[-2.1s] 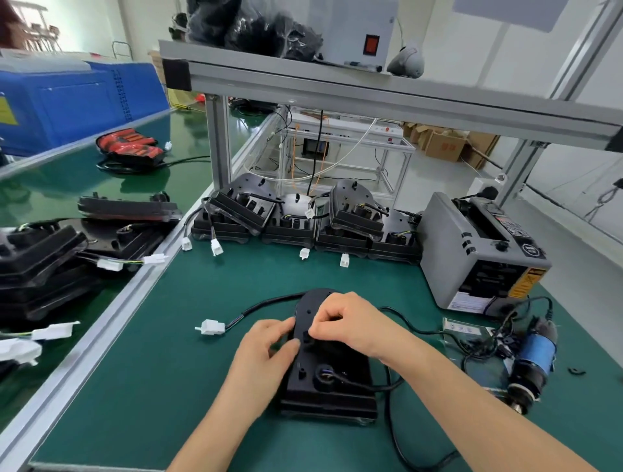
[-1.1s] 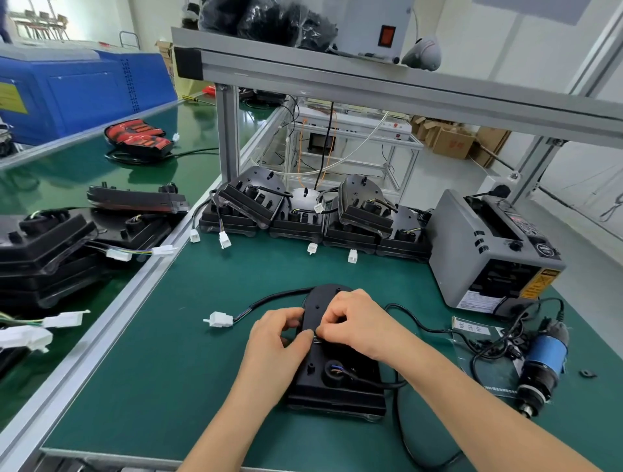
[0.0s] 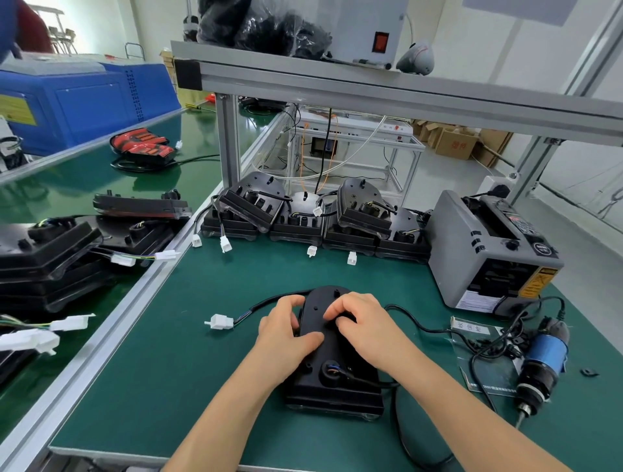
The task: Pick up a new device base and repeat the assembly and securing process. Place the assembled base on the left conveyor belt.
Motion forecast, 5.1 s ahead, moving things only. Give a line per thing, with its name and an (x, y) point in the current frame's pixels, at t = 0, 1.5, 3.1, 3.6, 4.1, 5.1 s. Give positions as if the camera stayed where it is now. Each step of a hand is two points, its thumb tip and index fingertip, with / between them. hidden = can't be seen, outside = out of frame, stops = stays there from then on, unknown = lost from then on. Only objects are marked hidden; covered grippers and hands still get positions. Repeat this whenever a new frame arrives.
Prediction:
black device base with cable: (333, 354) (340, 338) hidden hidden (123, 202) (123, 202)
left hand: (320, 330)/(309, 298) (306, 348)/(322, 340) unknown
right hand: (340, 318)/(323, 319) (365, 326)/(375, 335) (284, 337)/(283, 310) (283, 338)/(284, 305) (309, 313)/(307, 290) (358, 220)/(362, 191)

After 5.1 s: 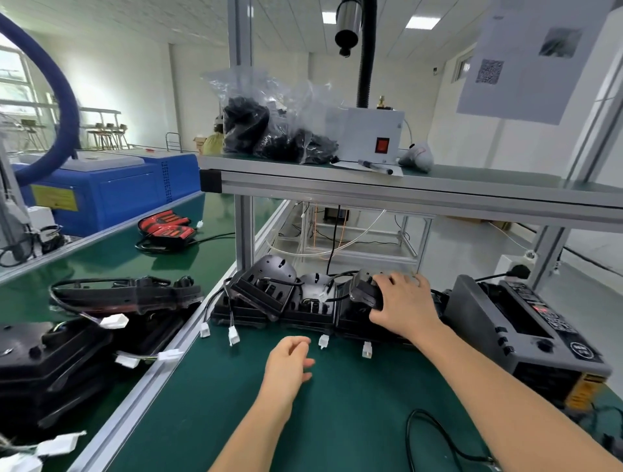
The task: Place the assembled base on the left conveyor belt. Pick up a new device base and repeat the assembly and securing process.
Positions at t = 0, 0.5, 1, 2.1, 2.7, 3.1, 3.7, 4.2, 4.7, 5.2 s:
black device base with cable: (382, 295) (356, 408) (342, 469) outside outside outside outside stops
left hand: (301, 345)/(312, 342) (314, 364)/(319, 375) (320, 459)/(333, 462) outside/(331, 468) outside outside/(331, 470) outside outside outside outside
right hand: (370, 310)/(374, 278) outside/(358, 411) outside outside outside (576, 470)/(579, 470) outside outside outside outside

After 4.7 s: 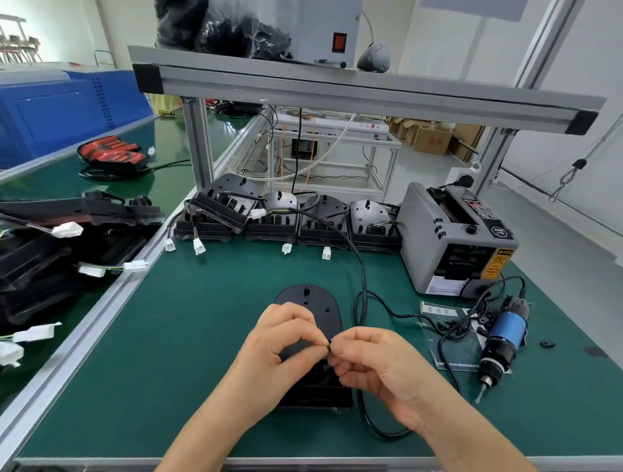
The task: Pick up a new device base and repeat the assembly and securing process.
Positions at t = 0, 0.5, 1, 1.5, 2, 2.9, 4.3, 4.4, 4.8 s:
small black cable clamp: (329, 346) (319, 364) (314, 363) (320, 356) hidden hidden hidden hidden hidden
left hand: (328, 350)/(330, 347) (311, 361)/(311, 363) (308, 365)/(311, 372) (319, 345)/(323, 347) (319, 351)/(310, 362) (318, 351)/(311, 365) (311, 349)/(314, 360) (310, 348)/(313, 359) (314, 353)/(318, 359)
right hand: (326, 352)/(325, 354) (324, 364)/(331, 370) (312, 366)/(328, 368) (311, 368)/(324, 356) (356, 329)/(355, 330) (445, 312)/(444, 323) (311, 350)/(318, 355) (311, 349)/(319, 350) (312, 349)/(317, 358)

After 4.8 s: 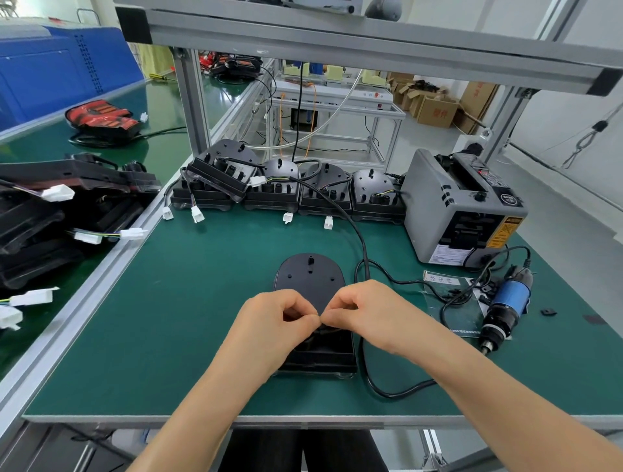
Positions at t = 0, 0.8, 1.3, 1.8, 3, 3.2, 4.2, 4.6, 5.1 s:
left hand: (317, 318)/(321, 323) (312, 340)/(310, 348) (312, 345)/(317, 347) (312, 342)/(319, 346) (317, 345)/(321, 341) (317, 358)/(323, 350) (301, 363)/(312, 357) (301, 359)/(310, 358) (306, 359)/(313, 359)
right hand: (316, 314)/(320, 322) (320, 326)/(331, 332) (324, 326)/(333, 332) (323, 331)/(329, 331) (317, 328)/(335, 328) (317, 329)/(330, 326) (349, 286)/(358, 299) (512, 291)/(522, 301) (497, 303)/(513, 302)

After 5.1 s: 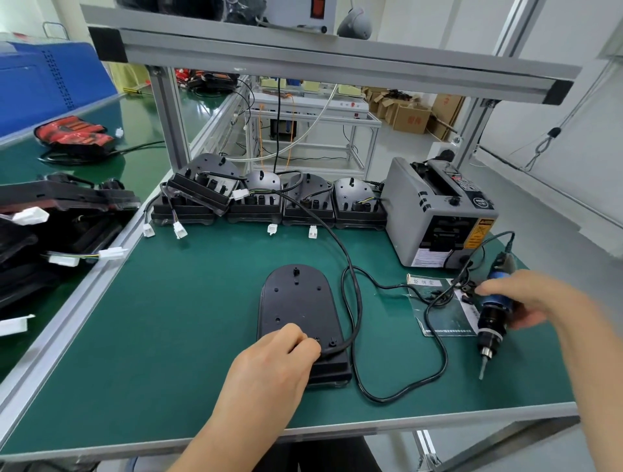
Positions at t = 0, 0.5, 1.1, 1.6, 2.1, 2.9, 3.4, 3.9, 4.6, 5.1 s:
blue and black electric screwdriver: (496, 300) (484, 241) (355, 217) (338, 217) (322, 218) (454, 220) (501, 293) (496, 301) (499, 298) (500, 306)
left hand: (298, 371)/(304, 370) (296, 372)/(304, 369) (292, 374)/(306, 368) (295, 367)/(306, 367) (290, 377)/(304, 369) (291, 383)/(302, 370) (294, 376)/(302, 370) (299, 376)/(304, 369) stops
right hand: (477, 301)/(491, 299) (475, 209)/(456, 217) (348, 187)/(352, 193) (329, 192)/(333, 197) (308, 200)/(312, 208) (452, 196)/(442, 207) (478, 270)/(509, 284) (469, 280)/(492, 286) (475, 287)/(505, 284) (450, 238)/(453, 243)

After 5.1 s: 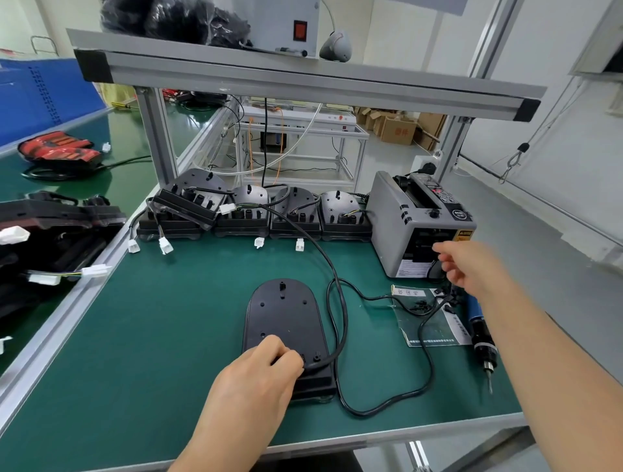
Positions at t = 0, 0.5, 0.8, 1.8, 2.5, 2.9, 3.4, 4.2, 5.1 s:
left hand: (283, 389)/(287, 386) (286, 387)/(288, 384) (286, 386)/(287, 384) (246, 329)/(252, 303) (257, 327)/(254, 303) (258, 329)/(254, 309) (258, 314)/(254, 301) (271, 320)/(250, 294) (213, 248)/(174, 199)
right hand: (432, 249)/(434, 254) (430, 244)/(433, 246) (433, 243)/(437, 244) (260, 326)/(262, 329) (262, 323)/(267, 330) (261, 324)/(270, 330) (292, 313)/(265, 313) (294, 306)/(278, 303) (332, 263)/(315, 246)

